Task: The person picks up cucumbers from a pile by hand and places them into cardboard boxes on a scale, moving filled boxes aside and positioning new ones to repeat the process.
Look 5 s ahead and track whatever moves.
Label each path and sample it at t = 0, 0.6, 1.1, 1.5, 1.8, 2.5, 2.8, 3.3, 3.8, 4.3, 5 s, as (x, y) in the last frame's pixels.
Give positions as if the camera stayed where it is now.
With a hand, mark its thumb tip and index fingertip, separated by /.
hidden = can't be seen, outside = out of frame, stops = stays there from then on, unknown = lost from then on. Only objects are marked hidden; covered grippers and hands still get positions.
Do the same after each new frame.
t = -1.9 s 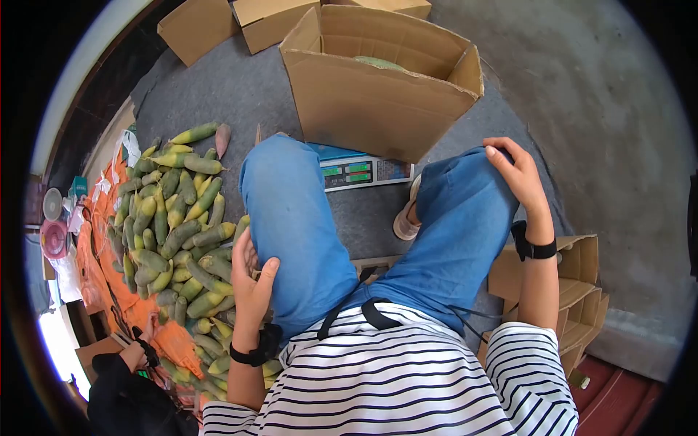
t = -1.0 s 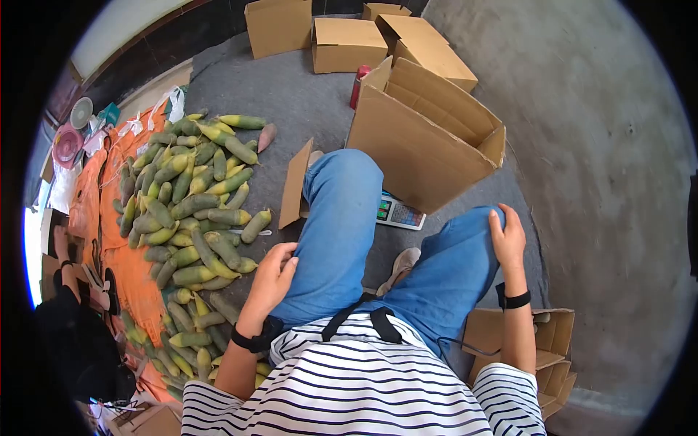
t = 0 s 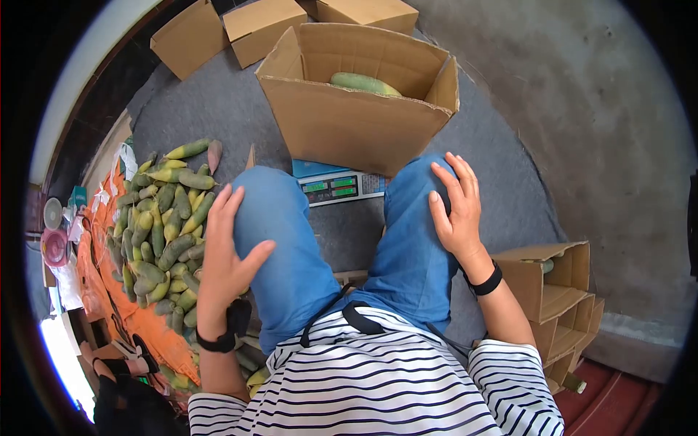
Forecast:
open cardboard box of cucumbers: (356, 104) (356, 104) (356, 104) (356, 104) (356, 104) (356, 104) (356, 104) (356, 104) (359, 96) (360, 97) (369, 95)
left hand: (266, 242)/(237, 191) (286, 219)/(259, 163) (294, 213)/(269, 156) (296, 203)/(285, 153) (297, 205)/(295, 154) (301, 188)/(289, 152) (297, 189)/(298, 150) outside (273, 59)/(257, 62) (273, 67)/(258, 74) (270, 68)/(265, 78)
right hand: (435, 194)/(437, 167) (422, 187)/(422, 161) (413, 188)/(413, 160) (555, 331)/(549, 325) (556, 307)/(558, 288) (523, 287)/(509, 291) (532, 283)/(517, 289) (509, 208)/(502, 222) (494, 140)/(492, 151) (442, 82)/(458, 98) (451, 90)/(449, 95)

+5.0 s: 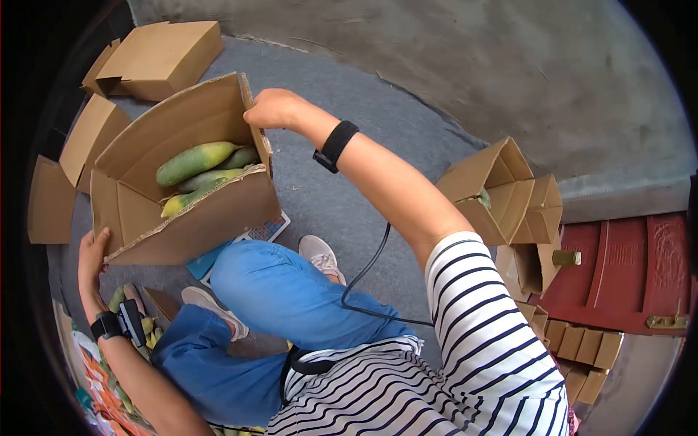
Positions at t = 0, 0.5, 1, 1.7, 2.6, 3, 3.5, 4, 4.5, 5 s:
open cardboard box of cucumbers: (191, 177) (200, 172) (382, 190) (414, 217) (457, 248) stops
left hand: (104, 228)/(108, 237) (103, 215)/(110, 223) (310, 182)/(301, 185) (200, 329)/(188, 325) (186, 367)/(166, 352) (188, 363)/(168, 350) (190, 368)/(170, 356) (193, 364)/(173, 349) (200, 363)/(182, 350) (195, 356)/(181, 349)
right hand: (256, 117)/(261, 117) (281, 125)/(292, 134) (469, 219)/(466, 220) (497, 215)/(505, 219) (361, 222)/(368, 196) (374, 228)/(386, 205) (420, 266)/(425, 245) (331, 229)/(335, 222) (291, 234)/(289, 232) (298, 241)/(295, 237)

